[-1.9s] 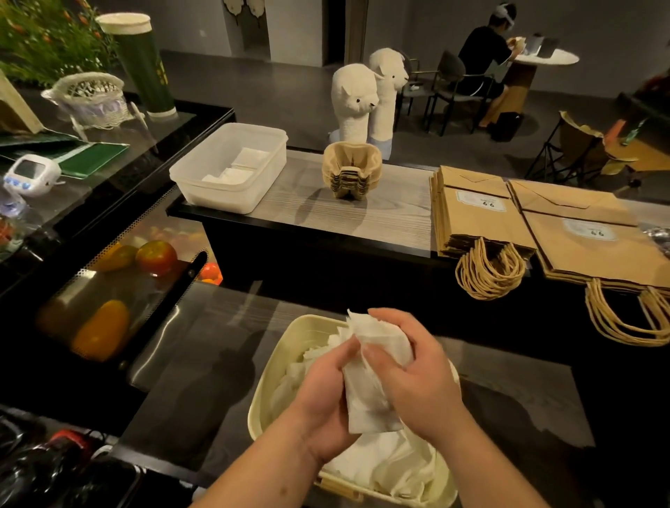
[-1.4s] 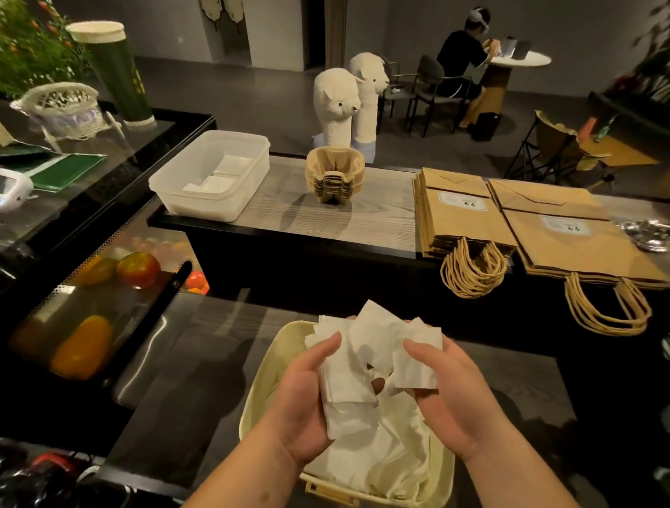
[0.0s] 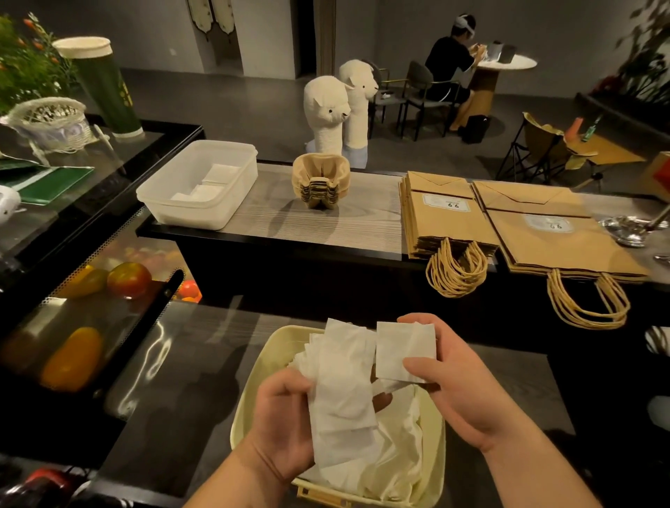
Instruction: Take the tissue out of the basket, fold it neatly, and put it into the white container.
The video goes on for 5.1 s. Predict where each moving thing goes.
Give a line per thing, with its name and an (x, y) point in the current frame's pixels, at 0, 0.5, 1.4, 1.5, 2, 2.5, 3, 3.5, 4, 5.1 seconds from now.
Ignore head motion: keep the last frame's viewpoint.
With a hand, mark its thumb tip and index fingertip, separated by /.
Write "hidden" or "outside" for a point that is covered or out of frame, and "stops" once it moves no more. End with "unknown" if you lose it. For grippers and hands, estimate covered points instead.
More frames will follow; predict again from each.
folded stack of white tissues: (351, 388) (360, 392) (356, 395) (358, 396) (365, 409) (375, 407) (354, 397) (343, 423) (333, 412) (341, 399)
left hand: (333, 382)/(364, 346) (351, 381)/(380, 379) (337, 349)/(385, 365) (340, 348)/(387, 364) (354, 359)/(395, 368) (386, 400)/(399, 387) (321, 349)/(377, 363) (339, 380)/(372, 388) (301, 350)/(359, 363) (320, 343)/(363, 348)
right hand: (403, 367)/(395, 327) (414, 363)/(388, 339) (397, 344)/(391, 326) (399, 354)/(380, 325) (387, 365)/(384, 366) (390, 364)/(406, 385) (366, 346)/(383, 361) (349, 356)/(357, 342) (366, 333)/(362, 332) (367, 348)/(360, 337)

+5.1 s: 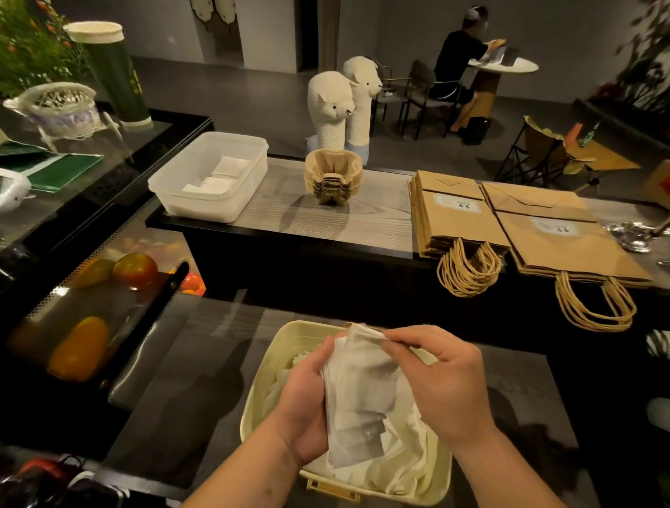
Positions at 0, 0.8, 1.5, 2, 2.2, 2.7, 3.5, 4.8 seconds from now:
folded stack of white tissues: (358, 394) (356, 409) (348, 212) (348, 205) (348, 212) (341, 207) (346, 214) (355, 205)
left hand: (336, 338)/(377, 345) (384, 389)/(411, 380) (336, 222)/(329, 190) (333, 222)/(338, 184) (320, 217)/(323, 195) (311, 188)/(312, 189) (330, 200)/(330, 203) (338, 187)/(338, 184)
right hand: (385, 345)/(380, 334) (370, 381)/(358, 340) (366, 226)/(365, 206) (360, 219)/(361, 188) (367, 218)/(366, 192) (354, 212)/(359, 198) (353, 209)/(355, 202) (372, 193)/(370, 189)

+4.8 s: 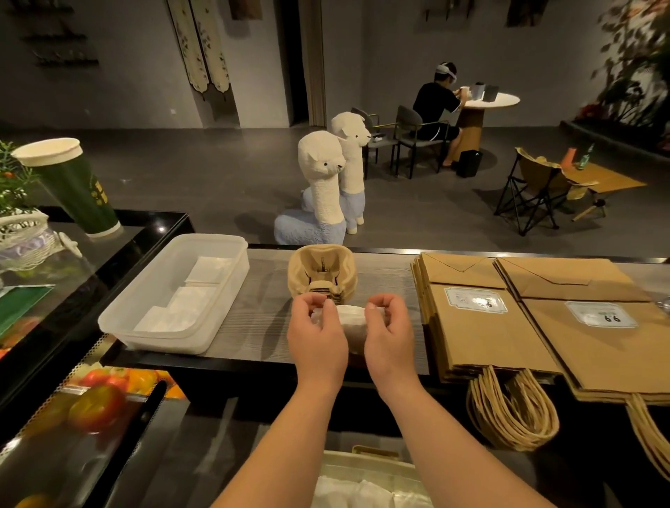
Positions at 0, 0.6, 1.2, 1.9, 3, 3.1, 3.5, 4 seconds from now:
folded stack of white tissues: (351, 323) (365, 337) (346, 320) (346, 323) (332, 309) (335, 309) (338, 325) (322, 342)
left hand: (328, 300)/(328, 299) (365, 336)/(355, 295) (327, 333)/(319, 305) (323, 338)/(334, 300) (327, 318)/(317, 298) (318, 323)/(305, 299) (321, 343)/(324, 301) (301, 347)/(302, 299)
right hand: (371, 303)/(368, 300) (370, 324)/(373, 278) (359, 332)/(364, 297) (365, 333)/(360, 302) (347, 326)/(363, 291) (354, 326)/(360, 293) (349, 339)/(348, 305) (338, 336)/(325, 308)

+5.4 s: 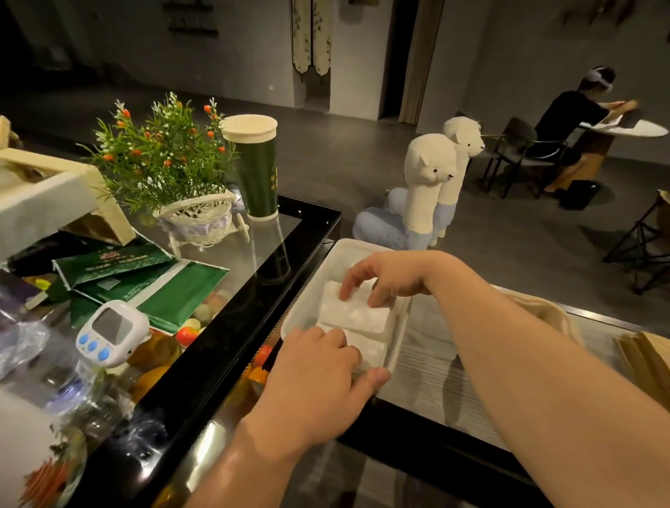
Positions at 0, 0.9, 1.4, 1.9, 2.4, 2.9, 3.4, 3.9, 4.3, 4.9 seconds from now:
left hand: (388, 364)/(357, 358) (389, 367)/(371, 351) outside outside outside outside outside outside outside outside
right hand: (374, 304)/(342, 299) (365, 315)/(340, 303) outside outside outside outside outside outside outside outside

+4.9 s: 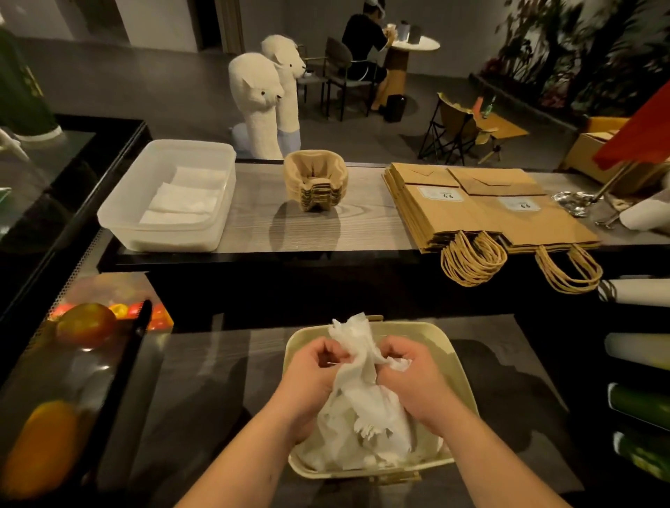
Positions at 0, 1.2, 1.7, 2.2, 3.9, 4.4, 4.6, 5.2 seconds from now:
loose bunch of white tissues: (363, 385) hidden hidden hidden hidden (396, 365) (391, 359) (392, 350)

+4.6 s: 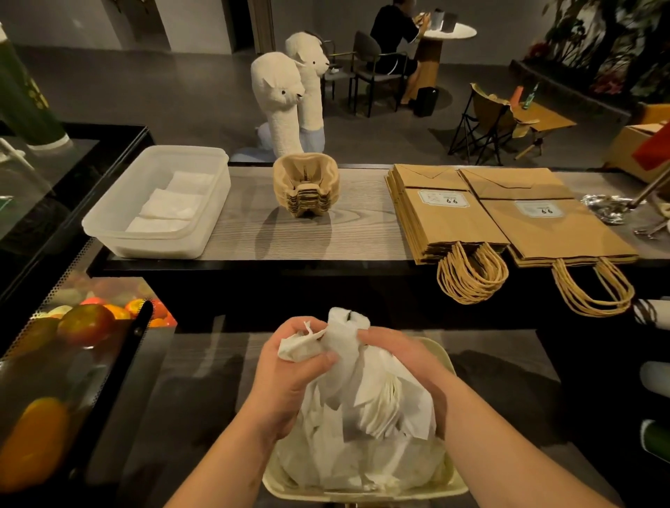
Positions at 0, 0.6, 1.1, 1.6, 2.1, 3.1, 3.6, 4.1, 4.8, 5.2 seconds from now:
loose bunch of white tissues: (366, 382) (365, 374) (361, 371) (360, 382) (363, 386) (361, 410) (360, 428) (351, 420) (363, 403) (362, 405)
left hand: (336, 358)/(328, 334) (324, 344)/(313, 339) (305, 368)/(300, 355) (297, 362)/(287, 344) (292, 369)/(288, 349) (304, 345)/(306, 341) (322, 381)/(314, 352) (310, 386)/(314, 372) (332, 361)/(323, 346) (315, 352)/(309, 350)
right hand: (354, 337)/(345, 346) (362, 332)/(351, 341) (353, 330)/(342, 336) (373, 330)/(349, 348) (368, 340)/(371, 348) (344, 371)/(341, 395) (365, 370)/(337, 408) (345, 371)/(355, 386) (365, 352)/(357, 367) (351, 377)/(348, 368)

